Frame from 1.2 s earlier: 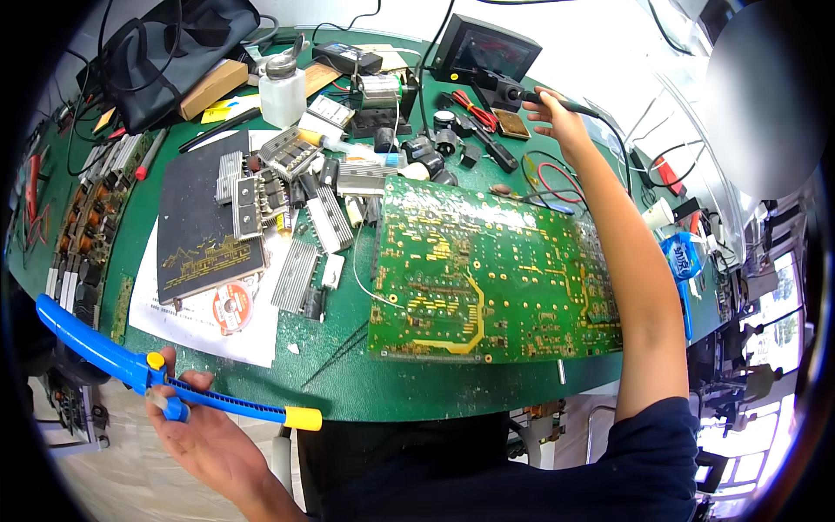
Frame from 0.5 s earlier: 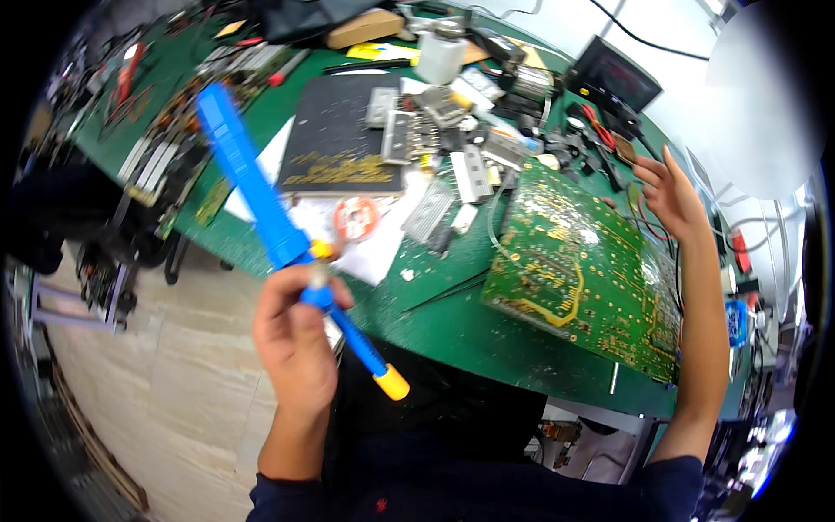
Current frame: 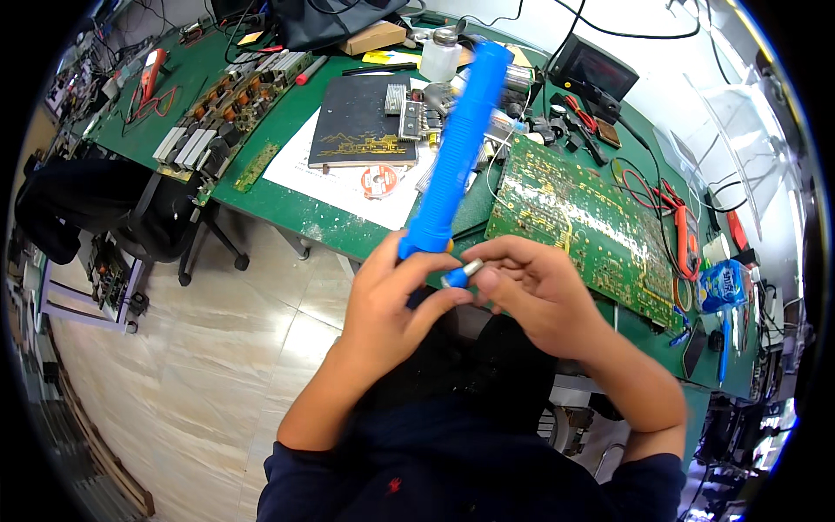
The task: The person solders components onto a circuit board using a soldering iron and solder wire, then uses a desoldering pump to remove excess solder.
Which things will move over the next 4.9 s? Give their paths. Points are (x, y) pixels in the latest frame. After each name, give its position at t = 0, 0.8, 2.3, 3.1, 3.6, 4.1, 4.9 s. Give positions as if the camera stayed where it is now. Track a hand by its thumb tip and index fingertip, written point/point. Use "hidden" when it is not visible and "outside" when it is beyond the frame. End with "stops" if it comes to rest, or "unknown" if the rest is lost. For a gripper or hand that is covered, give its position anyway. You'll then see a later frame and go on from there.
blue desoldering pump: (431, 228) (218, 235) (392, 140) stops
small blue pump nozzle: (458, 277) (610, 349) (614, 350) (608, 355) (606, 354) (606, 356) (607, 367)
left hand: (466, 295)/(457, 264) (242, 257)/(223, 239) (390, 154)/(384, 132) (355, 255)/(344, 206) (305, 296)/(270, 248) (256, 303)/(241, 292) (352, 329)/(364, 311)
right hand: (479, 279)/(469, 261) (615, 355)/(619, 341) (617, 357)/(624, 345) (613, 361)/(617, 347) (614, 361)/(617, 345) (611, 365)/(616, 348) (601, 373)/(626, 354)

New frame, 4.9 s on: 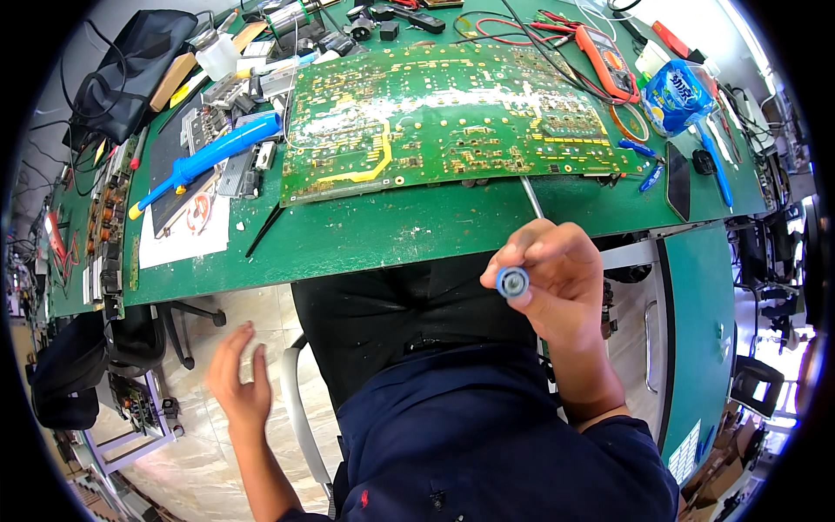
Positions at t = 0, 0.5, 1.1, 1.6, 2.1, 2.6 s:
small blue pump nozzle: (513, 282) (415, 325) (350, 315) (241, 307) (159, 326) (176, 324)
left hand: (256, 350)/(250, 331) (430, 330)/(396, 299) (368, 325)/(333, 298) (259, 314)/(221, 295) (167, 335)/(150, 301) (187, 334)/(167, 297)
right hand: (512, 292)/(533, 253) (436, 324)/(442, 314) (561, 230)/(512, 207) (566, 219)/(570, 225) (588, 198)/(595, 201) (632, 191)/(634, 177)

